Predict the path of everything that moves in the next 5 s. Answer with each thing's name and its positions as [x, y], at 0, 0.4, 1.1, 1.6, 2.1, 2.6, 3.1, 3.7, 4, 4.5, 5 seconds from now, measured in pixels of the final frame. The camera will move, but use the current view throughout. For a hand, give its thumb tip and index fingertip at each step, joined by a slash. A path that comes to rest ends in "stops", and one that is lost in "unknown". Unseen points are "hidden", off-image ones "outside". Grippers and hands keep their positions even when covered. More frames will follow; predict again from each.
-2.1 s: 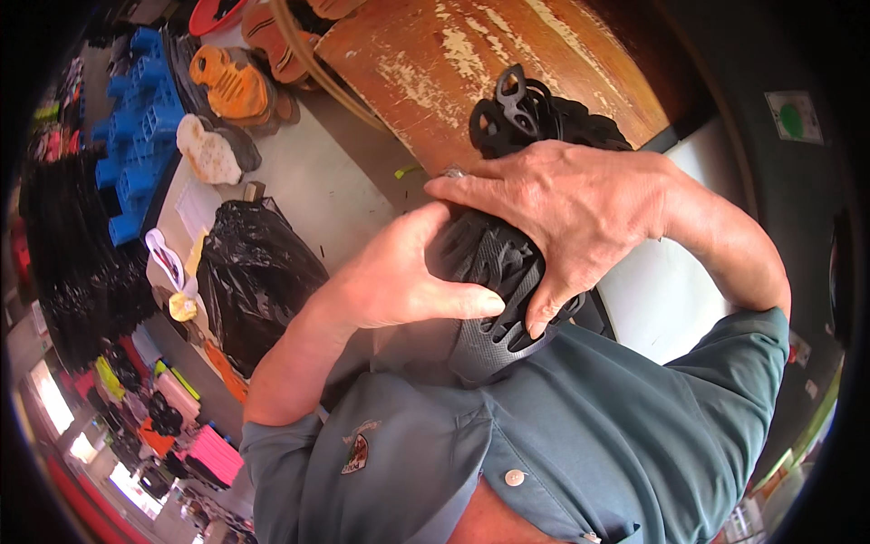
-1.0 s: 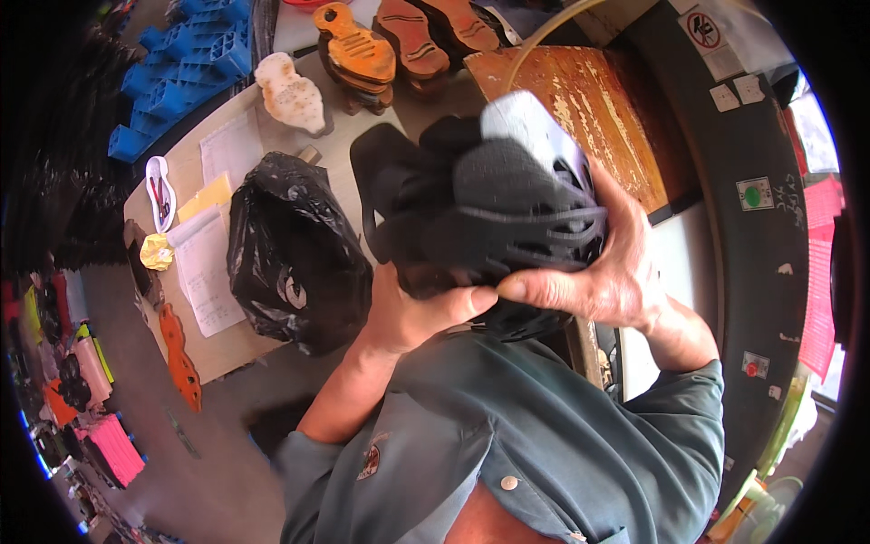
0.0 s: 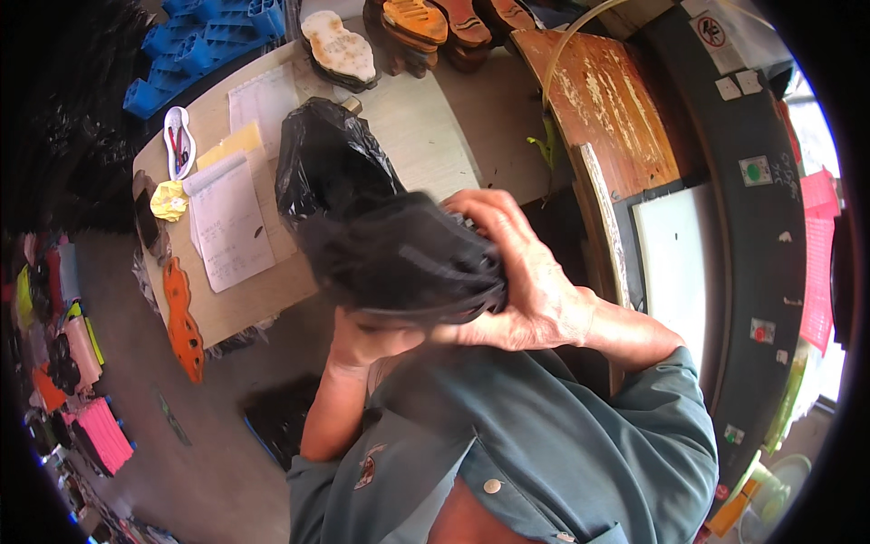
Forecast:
stack of black die-cut shoe pieces: [405, 261] [378, 312] [327, 434] [300, 471] [311, 489] [369, 488] [402, 485] [402, 478] [363, 478] [262, 487] [269, 490]
green air blow gun: [546, 143] [559, 155] [566, 161] [534, 221] [461, 316] [432, 307] [453, 290] [467, 300] [442, 270] [410, 294] [416, 318]
left hand: [422, 335]/[412, 249] [350, 325]/[313, 265] [320, 451]/[284, 423] [281, 488]/[256, 466] [279, 509]/[258, 489] [367, 502]/[328, 481] [410, 512]/[381, 463] [404, 505]/[377, 461] [360, 495]/[343, 464] [269, 486]/[252, 466] [243, 484]/[225, 467]
right hand: [446, 336]/[453, 203] [505, 200]/[466, 162] [562, 178]/[558, 142] [548, 261]/[527, 242] [456, 354]/[431, 349] [429, 363]/[403, 367] [422, 346]/[386, 361] [451, 335]/[403, 339] [448, 352]/[414, 347] [418, 338]/[395, 331] [423, 343]/[394, 336]

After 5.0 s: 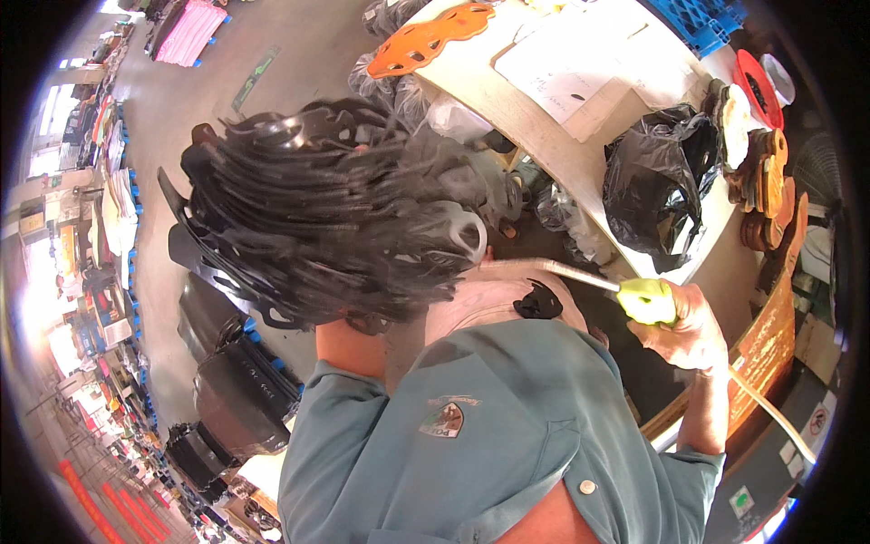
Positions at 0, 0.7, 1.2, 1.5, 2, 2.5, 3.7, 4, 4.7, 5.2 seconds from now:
stack of black die-cut shoe pieces: [319, 211] [315, 283] [341, 305] [387, 312] [480, 354] [481, 357] [420, 176] [404, 174] [412, 175] [385, 175]
green air blow gun: [647, 301] [658, 317] [681, 317] [695, 327] [763, 286] [717, 313] [640, 315] [625, 330] [622, 303] [629, 287]
left hand: [311, 174]/[319, 142] [267, 227]/[272, 185] [323, 246]/[347, 234] [359, 253]/[413, 240] [446, 357]/[522, 305] [457, 376]/[555, 309] [382, 145]/[385, 136] [371, 154]/[367, 145] [398, 161]/[385, 150] [329, 179]/[341, 159]
right hand: [640, 319]/[634, 290] [633, 345]/[639, 319] [650, 345]/[649, 318] [676, 341]/[680, 316] [749, 320]/[744, 274] [719, 336]/[711, 312] [647, 334]/[656, 319] [631, 343]/[639, 326] [629, 322]/[639, 304] [633, 312]/[642, 295]

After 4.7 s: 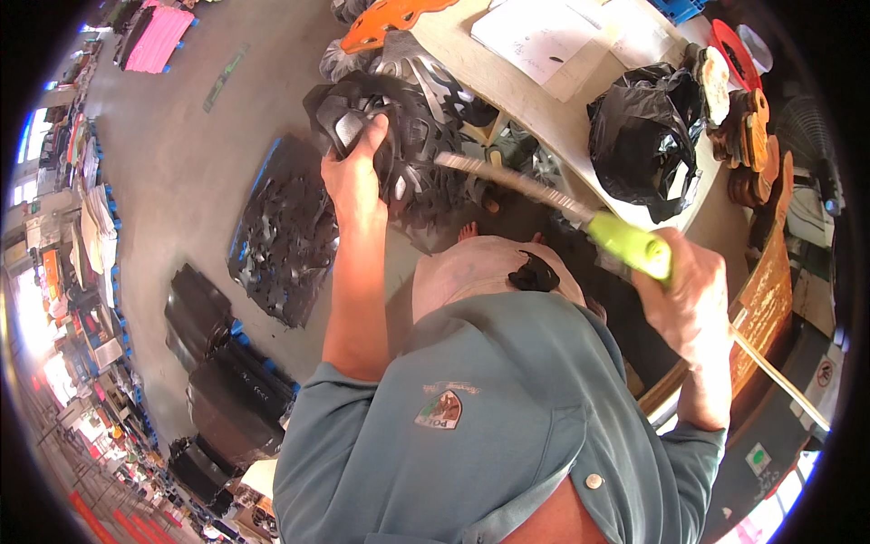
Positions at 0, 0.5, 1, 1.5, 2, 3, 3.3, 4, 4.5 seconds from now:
stack of black die-cut shoe pieces: [394, 136] [366, 136] [340, 136] [284, 181] [326, 188] [372, 179] [412, 189] [455, 248] [458, 244]
green air blow gun: [631, 245] [635, 230] [658, 209] [654, 207] [633, 243] [686, 198] [706, 214] [698, 209] [677, 242]
left hand: [379, 121]/[365, 113] [307, 142]/[319, 123] [255, 153]/[276, 120] [248, 159]/[267, 126] [267, 155]/[284, 124] [323, 158]/[332, 131] [380, 183]/[387, 147] [423, 270]/[481, 220] [421, 253]/[467, 189]
right hand: [640, 266]/[648, 244] [641, 256]/[649, 236] [644, 238]/[640, 207] [638, 238]/[631, 205] [639, 258]/[633, 232] [659, 234]/[661, 203] [688, 229]/[688, 191] [709, 236]/[701, 211] [684, 272]/[689, 235]

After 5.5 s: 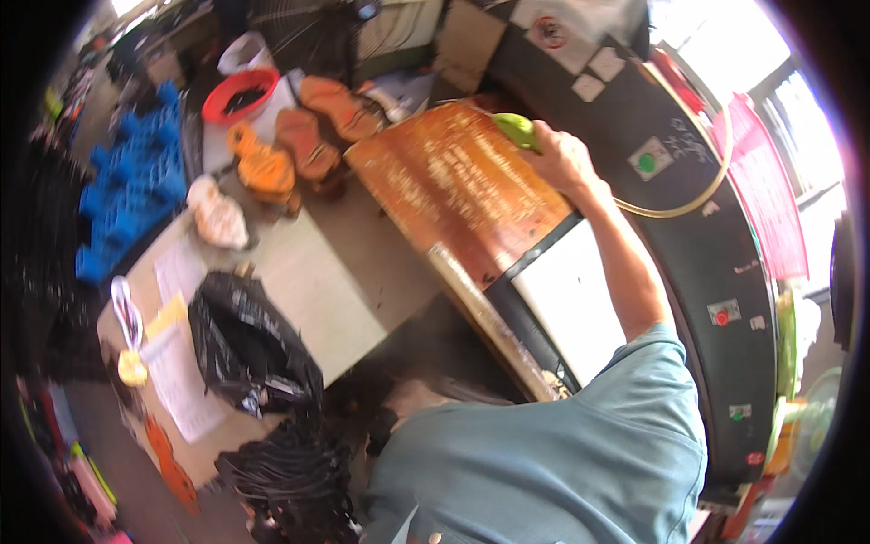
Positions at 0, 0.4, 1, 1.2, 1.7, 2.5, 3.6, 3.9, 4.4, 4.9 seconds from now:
stack of black die-cut shoe pieces: [292, 479] [313, 427] [311, 356] [305, 362] [319, 387] [333, 396] [356, 327] [364, 313] [357, 337] [411, 267]
green air blow gun: [517, 131] [705, 96] hidden hidden hidden hidden hidden hidden hidden hidden
left hand: [263, 466]/[223, 458] [301, 369]/[268, 346] [299, 380]/[280, 361] [312, 374]/[285, 359] [335, 404]/[292, 374] [326, 422]/[306, 381] [330, 314]/[318, 294] [341, 310]/[301, 288] [295, 306]/[311, 290] [269, 396]/[230, 408]
right hand: [526, 150]/[539, 134] [703, 111]/[712, 107] [418, 429]/[353, 313] [350, 440]/[313, 327] [346, 397]/[315, 283] [394, 414]/[314, 323] [393, 328]/[356, 283] [399, 322]/[358, 285] [397, 318]/[351, 294] [460, 188]/[408, 175]

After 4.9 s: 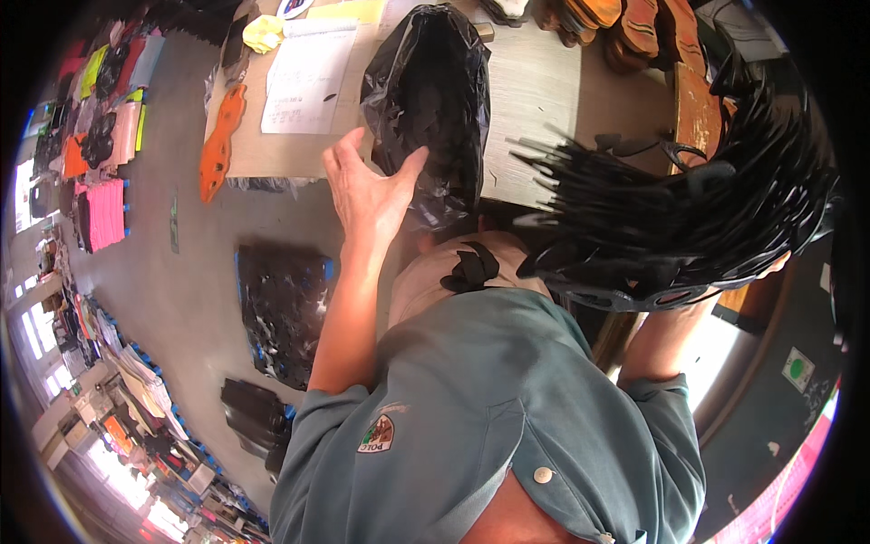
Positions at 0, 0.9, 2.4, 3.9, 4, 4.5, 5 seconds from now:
stack of black die-cut shoe pieces: [680, 218] [420, 164] [441, 103] [422, 139] [431, 126] [424, 118] [416, 109]
black plastic bag: [427, 112] [348, 55] [354, 105] [264, 83] [271, 71] [372, 92] [254, 83]
left hand: [411, 156]/[354, 132] [334, 142]/[351, 136] [351, 178]/[355, 192] [262, 157]/[301, 151] [283, 151]/[324, 163] [428, 224]/[454, 251] [255, 176]/[306, 208]
right hand: [778, 240]/[754, 170] [431, 109]/[416, 130] [491, 44]/[465, 54] [405, 81]/[422, 75] [406, 82]/[436, 76] [455, 37]/[454, 29] [427, 83]/[460, 58]

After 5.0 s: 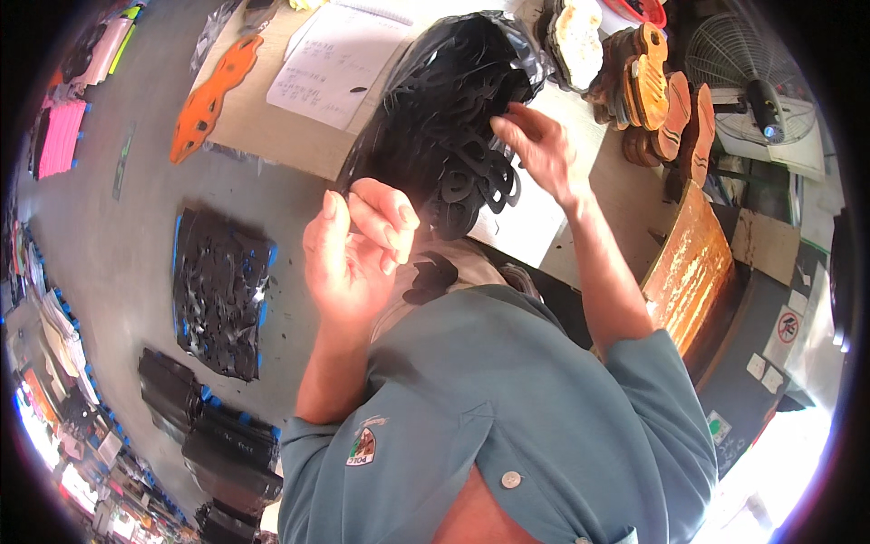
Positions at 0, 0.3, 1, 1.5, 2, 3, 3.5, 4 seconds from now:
stack of black die-cut shoe pieces: [455, 143] [472, 134] [486, 149] hidden hidden [460, 143] hidden hidden
black plastic bag: [442, 109] [458, 114] [491, 128] [514, 129] [535, 131] [497, 144] [578, 87] [529, 82]
left hand: [318, 195]/[380, 258] [456, 232]/[487, 282] [493, 285]/[509, 329] [215, 200]/[367, 292] [241, 213]/[331, 299] [257, 201]/[296, 196] [265, 414]/[354, 401] [383, 215]/[426, 172]
right hand: [490, 129]/[515, 108] [456, 220]/[466, 199] [519, 152]/[533, 123] [673, 4]/outside [711, 60]/[701, 49] [678, 110]/[662, 90] unknown

